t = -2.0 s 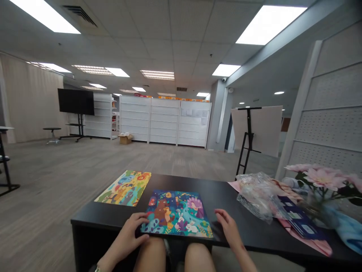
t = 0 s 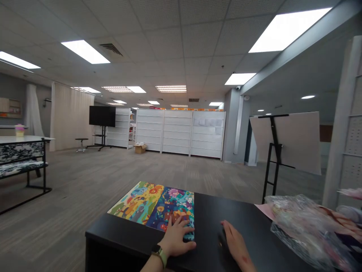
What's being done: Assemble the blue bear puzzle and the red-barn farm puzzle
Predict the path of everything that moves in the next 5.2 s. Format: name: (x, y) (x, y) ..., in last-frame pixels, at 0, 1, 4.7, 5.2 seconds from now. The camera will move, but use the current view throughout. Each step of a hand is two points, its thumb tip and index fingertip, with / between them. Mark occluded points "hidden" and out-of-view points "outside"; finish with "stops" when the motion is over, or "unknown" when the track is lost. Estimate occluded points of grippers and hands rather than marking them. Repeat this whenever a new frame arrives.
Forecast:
clear patterned plastic puzzle bag: (305, 230) (305, 230) (203, 222) (207, 222)
crumpled clear plastic bag: hidden hidden (250, 219) (303, 198)
left hand: (197, 248)/(196, 230) (191, 242)/(191, 229) (199, 243)/(209, 240) (189, 243)/(211, 240)
right hand: (225, 222)/(219, 223) (224, 223)/(218, 226) (259, 213)/(262, 210) (321, 209)/(319, 197)

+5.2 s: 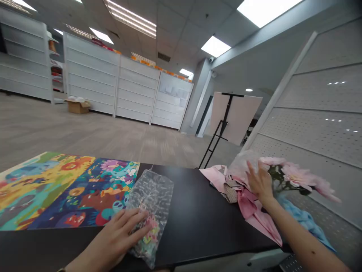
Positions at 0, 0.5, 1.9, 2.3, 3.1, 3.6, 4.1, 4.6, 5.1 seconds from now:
clear patterned plastic puzzle bag: (148, 212) (155, 213) (184, 178) (241, 151) (237, 199) stops
crumpled clear plastic bag: (244, 168) hidden (268, 193) (268, 193) hidden hidden hidden hidden hidden
pile of farm puzzle pieces: (147, 230) (151, 233) (184, 200) (178, 197) (178, 197) (167, 193) (182, 202) (168, 210) (172, 208)

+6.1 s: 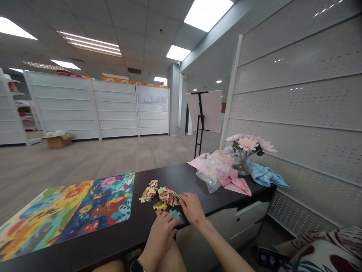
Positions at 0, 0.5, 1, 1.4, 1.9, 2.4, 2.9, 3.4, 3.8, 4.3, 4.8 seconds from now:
left hand: (174, 229)/(181, 226) (156, 204)/(157, 196) (163, 214)/(162, 200) (161, 212)/(161, 200) (160, 208)/(159, 199) (160, 209)/(161, 198) (157, 205)/(158, 189) (159, 199)/(161, 185) (152, 198)/(156, 179) (148, 189)/(150, 176) (146, 187)/(150, 178)
right hand: (181, 200)/(178, 198) (181, 189)/(181, 187) (183, 197)/(177, 191) (192, 184)/(189, 181) (179, 194)/(179, 188) (187, 186)/(183, 182) (173, 201)/(170, 188) (179, 184)/(180, 178) (179, 188)/(178, 183) (160, 191)/(160, 186) (162, 185)/(160, 180)

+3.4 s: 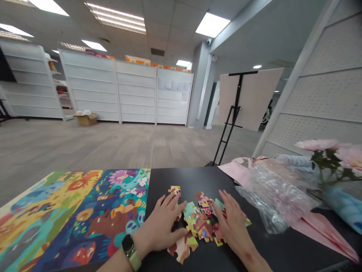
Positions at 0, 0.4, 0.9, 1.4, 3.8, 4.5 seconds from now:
pile of farm puzzle pieces: (196, 219) (194, 218) (189, 219) (186, 219) (177, 206) (198, 215)
left hand: (185, 231)/(189, 203) (174, 225)/(181, 193) (169, 209)/(172, 186) (166, 206)/(172, 189) (127, 207)/(128, 198) (184, 263)/(190, 236)
right hand: (216, 208)/(216, 195) (214, 214)/(212, 202) (185, 214)/(185, 204) (191, 206)/(186, 195) (187, 207)/(188, 195) (191, 225)/(186, 209)

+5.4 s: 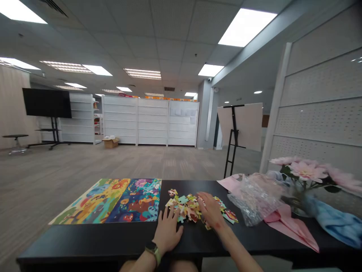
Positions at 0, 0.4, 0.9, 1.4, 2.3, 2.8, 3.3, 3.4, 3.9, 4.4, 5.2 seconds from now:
pile of farm puzzle pieces: (191, 208) (192, 209) (191, 211) (192, 207) (195, 212) (193, 213) (195, 216) (195, 216) (194, 215) (196, 214) (198, 212)
left hand: (181, 228)/(181, 209) (185, 231)/(187, 213) (184, 232)/(186, 218) (186, 231)/(194, 224) (190, 225)/(189, 203) (188, 227)/(186, 206) (187, 232)/(187, 210) (186, 230)/(187, 208) (177, 207)/(179, 202) (184, 225)/(185, 208) (168, 202)/(174, 197)
right hand: (199, 200)/(196, 194) (201, 214)/(201, 208) (193, 224)/(195, 207) (197, 202)/(195, 204) (198, 195)/(195, 194) (200, 211)/(199, 206) (204, 209)/(201, 205) (204, 206)/(201, 201) (208, 204)/(204, 202) (197, 216)/(197, 207) unknown

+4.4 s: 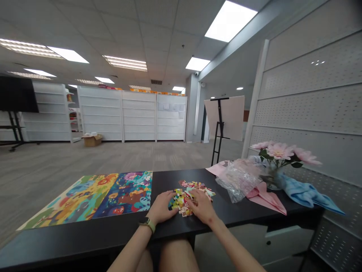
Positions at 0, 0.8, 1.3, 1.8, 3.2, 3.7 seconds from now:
pile of farm puzzle pieces: (188, 199) (190, 196) (194, 198) (197, 198) (187, 192) (191, 194)
left hand: (177, 210)/(177, 194) (161, 191)/(166, 186) (183, 220)/(186, 202) (196, 216)/(195, 199) (184, 215)/(187, 191) (191, 191)/(189, 181)

